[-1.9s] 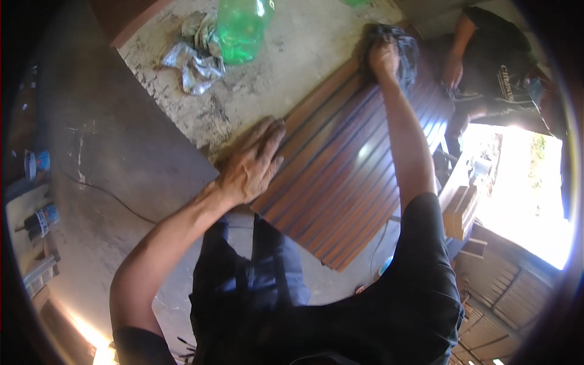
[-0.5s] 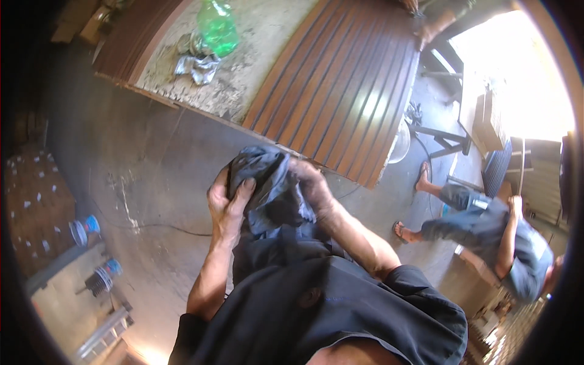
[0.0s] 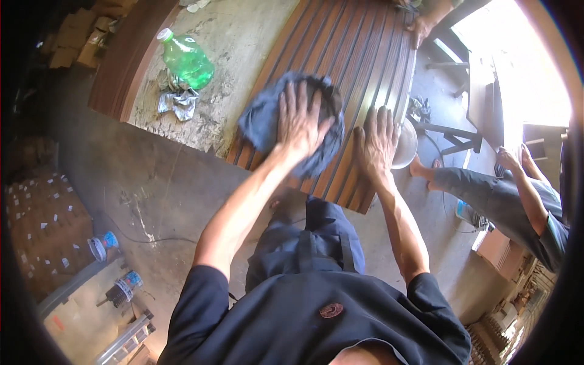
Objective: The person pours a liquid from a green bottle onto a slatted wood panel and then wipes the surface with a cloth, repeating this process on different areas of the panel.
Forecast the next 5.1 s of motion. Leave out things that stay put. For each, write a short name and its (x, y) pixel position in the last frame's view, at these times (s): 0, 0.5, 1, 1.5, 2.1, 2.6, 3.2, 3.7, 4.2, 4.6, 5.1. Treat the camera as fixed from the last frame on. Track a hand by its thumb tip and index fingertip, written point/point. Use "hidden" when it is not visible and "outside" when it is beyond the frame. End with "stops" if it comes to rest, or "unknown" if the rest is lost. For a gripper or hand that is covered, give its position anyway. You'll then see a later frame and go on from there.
dark blue-grey cloth: (290, 123) (278, 108) (303, 30) (258, 142) (312, 132) (364, 81) (350, 141) (332, 114) (315, 80) (314, 78) (277, 129)
left hand: (331, 120)/(320, 89) (300, 113)/(292, 92) (327, 30)/(323, 16) (278, 162)/(287, 141) (323, 160)/(342, 147) (379, 107)/(392, 96) (352, 172)/(370, 160) (343, 139)/(350, 121) (345, 75)/(346, 70) (263, 52)/(275, 42) (282, 140)/(275, 128)
right hand: (362, 128)/(378, 107) (357, 137)/(373, 112) (360, 136)/(372, 111) (377, 155)/(395, 144) (381, 165)/(394, 152) (378, 161)/(388, 150) (384, 164)/(390, 155) stops

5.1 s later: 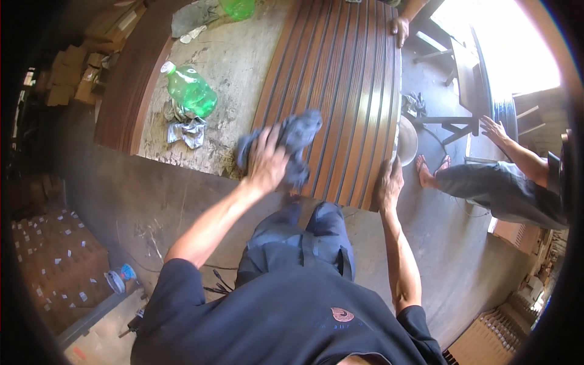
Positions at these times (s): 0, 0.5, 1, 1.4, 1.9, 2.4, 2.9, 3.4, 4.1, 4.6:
dark blue-grey cloth: (281, 146) (289, 68) (288, 68) (272, 156) (267, 160) (288, 77) (330, 91) (314, 150) (350, 137) (379, 168)
left hand: (287, 156)/(279, 146) (294, 73)/(288, 62) (303, 78)/(295, 66) (281, 173)/(277, 162) (278, 165)/(271, 160) (310, 91)/(302, 88) (348, 95)/(340, 87) (313, 183)/(323, 158) (356, 155)/(357, 135) (364, 150)/(368, 149)
right hand: (386, 160)/(391, 153) (386, 162)/(393, 155) (385, 161)/(392, 156) (387, 159)/(394, 153) (390, 160)/(398, 155) (386, 158)/(391, 152) (382, 164)/(392, 155) (369, 159)/(381, 151) (362, 167)/(379, 154) (398, 183)/(418, 157)

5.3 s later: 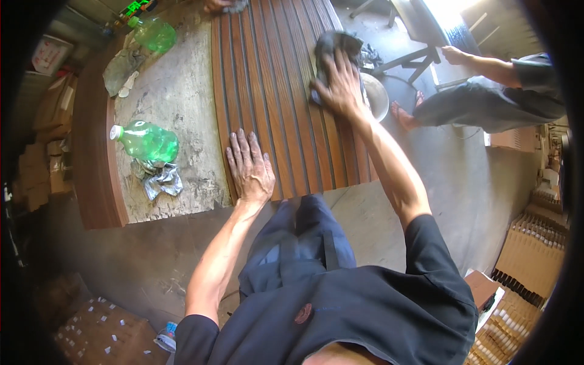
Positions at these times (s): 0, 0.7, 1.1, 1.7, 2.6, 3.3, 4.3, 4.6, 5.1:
dark blue-grey cloth: (336, 64) (335, 60) (351, 148) (313, 114) (237, 104) (242, 167) (239, 186) (322, 192) (249, 151)
left hand: (264, 153)/(250, 130) (259, 155)/(247, 132) (256, 154)/(245, 131) (238, 173)/(222, 161) (237, 169)/(220, 162) (216, 181)/(200, 176) (197, 186)/(196, 172) (228, 171)/(219, 162) (227, 174)/(218, 164)
right hand: (314, 83)/(325, 56) (325, 88)/(328, 64) (339, 178)/(343, 148) (313, 136)/(304, 111) (245, 136)/(228, 119) (264, 180)/(242, 173) (262, 202)/(247, 197) (342, 196)/(326, 185) (252, 166)/(236, 148)

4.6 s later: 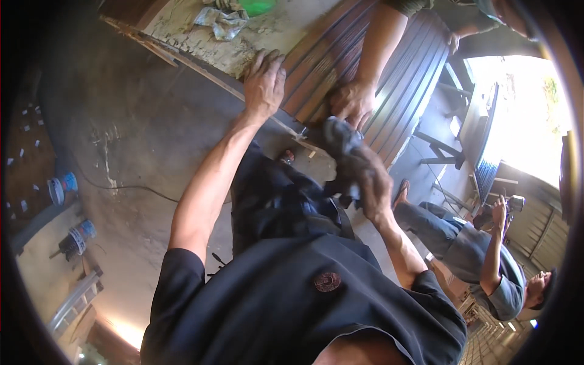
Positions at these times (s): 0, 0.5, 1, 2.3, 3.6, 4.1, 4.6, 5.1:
dark blue-grey cloth: (342, 155) (313, 72) (338, 114) (387, 88) (394, 128) (423, 81) (350, 110) (298, 84)
left hand: (282, 67)/(281, 54) (277, 69)/(279, 54) (278, 70)/(277, 55) (270, 73)/(271, 57) (266, 72)/(268, 56) (269, 71)/(270, 55) (271, 78)/(270, 63) (271, 76)/(270, 61)
right hand: (354, 174)/(350, 153) (301, 84)/(308, 60) (328, 131)/(331, 108) (376, 97)/(392, 81) (390, 129)/(400, 113) (417, 73)/(428, 64) (351, 120)/(351, 100) (303, 96)/(298, 74)

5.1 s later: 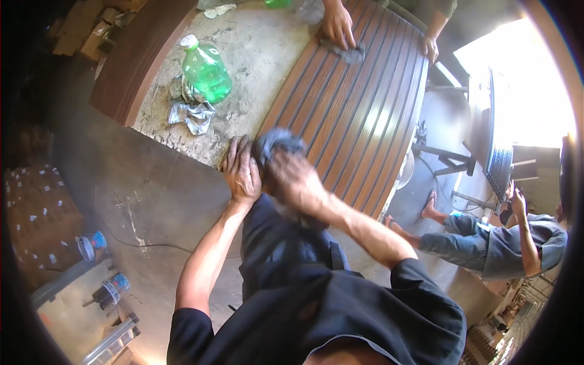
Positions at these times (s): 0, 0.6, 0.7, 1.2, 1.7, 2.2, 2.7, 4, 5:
dark blue-grey cloth: (279, 157) (302, 125) (323, 88) (329, 75) (335, 75) (329, 81) (288, 127) (293, 167) (258, 221)
green bottle with white cap: (206, 71) (206, 71) (206, 71) (206, 71) (206, 71) (206, 71) (206, 71) (215, 64) (240, 139)
left hand: (252, 156)/(249, 140) (257, 157)/(254, 140) (262, 156)/(259, 139) (262, 156)/(260, 138) (265, 156)/(262, 139) (267, 164)/(263, 143) (262, 174)/(259, 146) (227, 80)/(231, 47) (243, 150)/(273, 121)
right hand: (286, 167)/(276, 149) (302, 122)/(294, 100) (320, 84)/(315, 65) (322, 68)/(318, 54) (323, 65)/(323, 53) (316, 78)/(320, 61) (284, 136)/(284, 113) (290, 180)/(308, 165) (264, 233)/(270, 226)

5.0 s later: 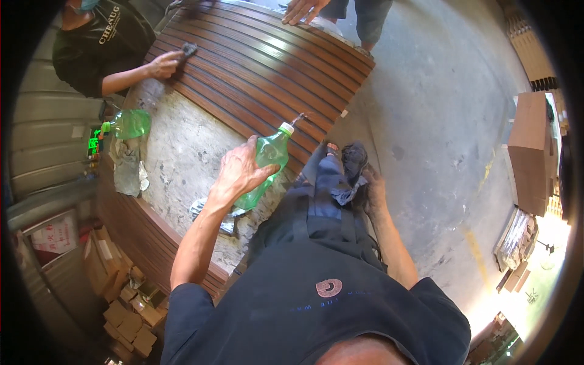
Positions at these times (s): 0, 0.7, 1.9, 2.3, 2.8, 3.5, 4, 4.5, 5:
dark blue-grey cloth: (351, 171) (349, 176) (351, 176) (355, 176) (347, 179) (348, 184) (353, 190) (353, 185) (350, 133)
green bottle with white cap: (263, 166) (301, 105) (179, 78) (195, 66) (169, 120) (214, 135) (231, 81) (225, 153) (174, 157)
left hand: (275, 166)/(254, 136) (315, 101)/(290, 85) (186, 63)/(169, 70) (206, 56)/(189, 51) (180, 111)/(163, 105) (228, 130)/(214, 116) (246, 72)/(225, 65) (234, 157)/(228, 129) (185, 152)/(162, 149)
right hand: (365, 168)/(359, 161) (358, 171)/(354, 165) (359, 171)/(356, 166) (362, 172)/(360, 168) (355, 172)/(351, 170) (356, 178)/(353, 175) (361, 183)/(359, 178) (359, 180)/(355, 176) (352, 141)/(354, 125)

